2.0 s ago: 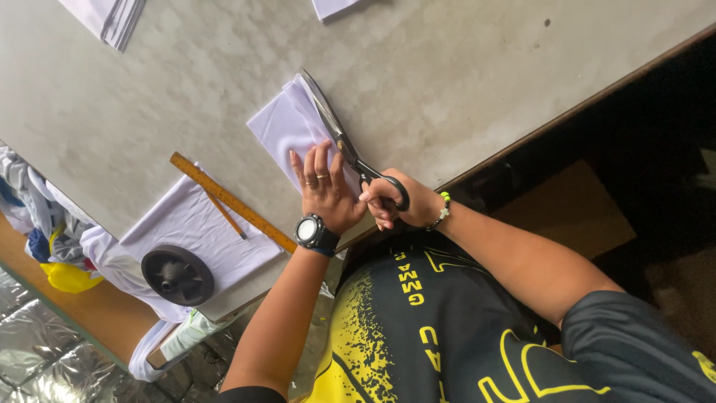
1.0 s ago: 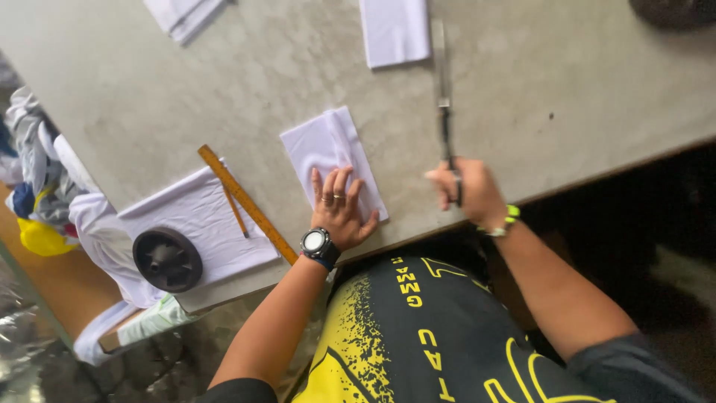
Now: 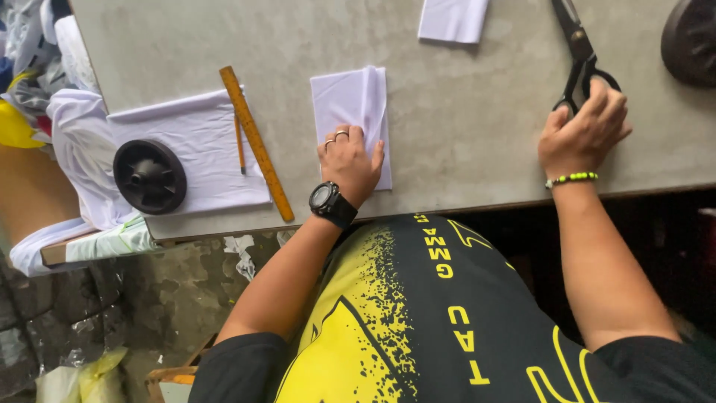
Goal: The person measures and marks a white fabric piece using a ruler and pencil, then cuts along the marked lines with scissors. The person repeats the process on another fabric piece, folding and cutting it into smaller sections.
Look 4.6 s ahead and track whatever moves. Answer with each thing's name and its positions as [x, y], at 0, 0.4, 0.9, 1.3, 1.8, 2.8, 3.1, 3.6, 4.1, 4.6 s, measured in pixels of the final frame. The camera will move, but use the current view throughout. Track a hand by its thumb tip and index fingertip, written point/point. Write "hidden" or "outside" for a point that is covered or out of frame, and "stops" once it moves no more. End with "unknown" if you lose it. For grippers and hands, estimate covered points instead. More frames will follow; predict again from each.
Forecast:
black tailor scissors: [581, 50] [587, 67] [579, 116] stops
left hand: [379, 145]/[357, 135] [375, 149]/[363, 131] [386, 184]/[376, 182] [386, 186]/[375, 182] [383, 180]/[376, 179] [380, 178]/[375, 181] stops

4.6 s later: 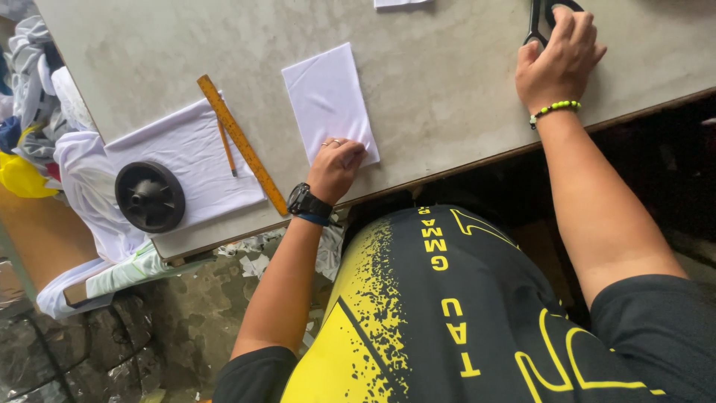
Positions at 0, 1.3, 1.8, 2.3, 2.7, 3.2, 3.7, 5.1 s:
left hand: [364, 153]/[364, 152] [369, 155]/[365, 155] [372, 152]/[366, 154] [348, 154]/[362, 148] [368, 152]/[367, 152] [358, 158]/[362, 152] [359, 150]/[358, 151] [362, 151]/[363, 150]

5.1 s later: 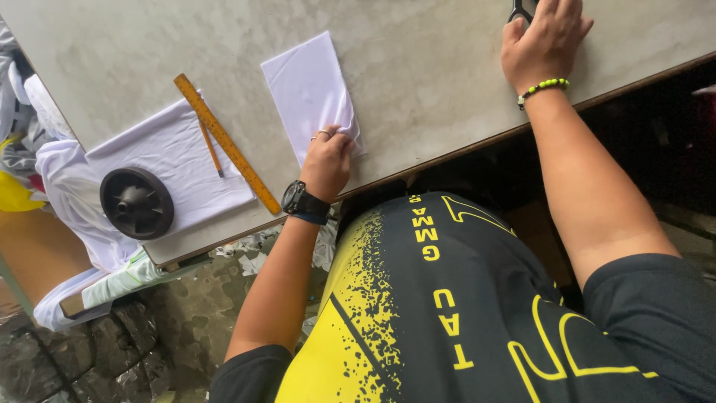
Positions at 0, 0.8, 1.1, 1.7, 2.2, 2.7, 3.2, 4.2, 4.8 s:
narrow white fabric piece: [313, 98] [322, 104] [325, 113] outside outside outside hidden hidden hidden
square white fabric piece: hidden outside outside outside outside outside [359, 83] [377, 77] [368, 62]
square white fabric piece: hidden hidden hidden hidden hidden hidden hidden [270, 71] [251, 50]
left hand: [349, 143]/[350, 142] [297, 63]/[290, 47] [317, 52]/[315, 47] outside outside outside [339, 148]/[343, 152] [330, 115]/[324, 123] [384, 98]/[380, 88]
right hand: [519, 23]/[540, 2] [518, 25]/outside [516, 23]/outside [516, 12]/outside [519, 24]/outside [522, 25]/outside [495, 23]/outside [392, 76]/[412, 72] [406, 109]/[417, 106]

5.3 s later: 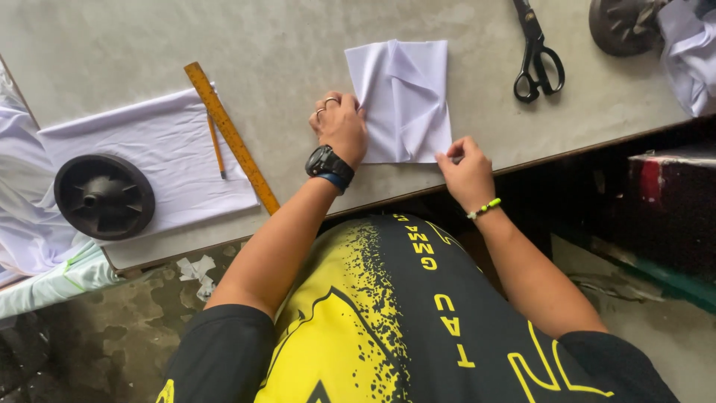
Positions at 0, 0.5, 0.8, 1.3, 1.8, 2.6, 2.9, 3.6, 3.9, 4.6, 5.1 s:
square white fabric piece: [394, 103] [381, 116] [379, 123] [366, 76] [387, 80] [229, 54] [226, 56] [206, 110] stops
square white fabric piece: [416, 103] [377, 129] [377, 129] [377, 129] [377, 129] [377, 129] [361, 88] [401, 121] [397, 127] [287, 212] hidden
left hand: [364, 113]/[353, 110] [352, 139]/[340, 136] [353, 137]/[353, 138] [320, 96]/[324, 96] [303, 96]/[309, 102] [274, 116]/[278, 120] [287, 133]/[279, 132] [366, 142]/[369, 130] [379, 158]/[373, 157] [367, 163]/[365, 158] [313, 123]/[315, 91]
right hand: [437, 155]/[450, 156] [354, 69]/[355, 50] [362, 64]/[364, 60] [407, 19]/[410, 7] [459, 1]/outside [335, 11]/[331, 3] [451, 105]/[454, 99] [450, 130]/[453, 125] [427, 120]/[438, 103] [404, 139]/[407, 127] [331, 115]/[340, 108]

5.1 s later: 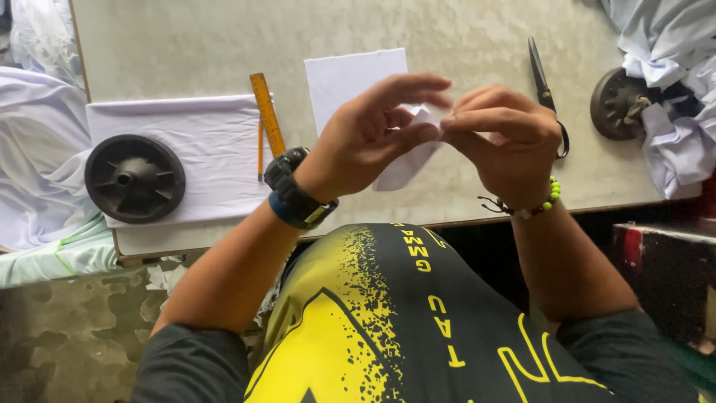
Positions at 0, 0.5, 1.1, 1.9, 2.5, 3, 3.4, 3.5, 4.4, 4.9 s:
square white fabric piece: [409, 151] [373, 64] [351, 45] [358, 98] stops
orange wooden ruler: [272, 129] [272, 129] [272, 129] [272, 129] [272, 129] [272, 129] [272, 129] [272, 129] [272, 129] [283, 145]
orange pencil: [260, 150] [260, 150] [260, 150] [260, 150] [260, 150] [260, 150] [260, 150] [259, 139] [378, 152] [436, 155]
left hand: [434, 126]/[440, 102] [317, 28]/[313, 22] [307, 98]/[301, 97] [326, 154]/[321, 154] [325, 158]/[321, 156] [325, 161]/[318, 157] [299, 157]/[289, 155] [283, 159]/[275, 159] [360, 170]/[352, 170] [292, 159]/[280, 163]
right hand: [433, 126]/[447, 120] [438, 31]/[446, 14] [416, 78]/[417, 71] [420, 142]/[416, 135] [418, 152]/[416, 146] [416, 153]/[416, 147] [433, 151]/[435, 142] [439, 150]/[441, 142] [358, 150]/[345, 152] [418, 156]/[417, 164]

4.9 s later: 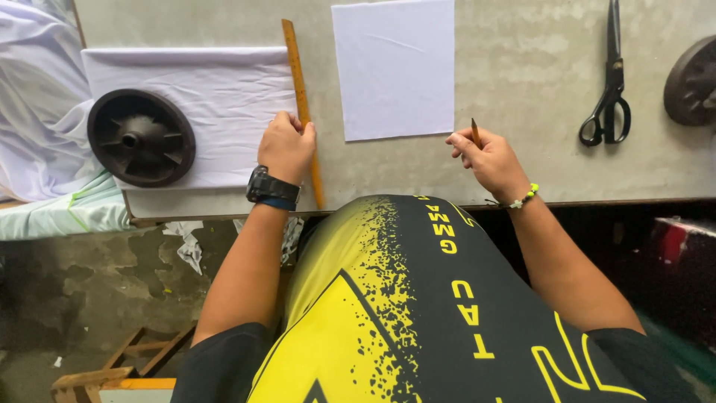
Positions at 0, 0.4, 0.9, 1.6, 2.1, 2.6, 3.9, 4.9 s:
orange wooden ruler: [303, 114] [342, 109] [342, 112] [330, 117] [330, 117] [332, 117] [335, 118] [327, 55]
orange pencil: [475, 134] [500, 132] [480, 120] [465, 103] [451, 121] [443, 123] [443, 122] [474, 82]
left hand: [311, 127]/[298, 131] [338, 113]/[350, 95] [332, 123]/[331, 108] [323, 127]/[319, 113] [324, 128]/[321, 113] [324, 125]/[324, 114] [325, 127]/[323, 116] [313, 75]/[312, 63]
right hand: [455, 136]/[452, 143] [478, 134]/[474, 138] [486, 131]/[481, 106] [453, 122]/[455, 116] [445, 122]/[446, 119] [443, 126]/[437, 117] [443, 126]/[440, 121] [472, 90]/[469, 84]

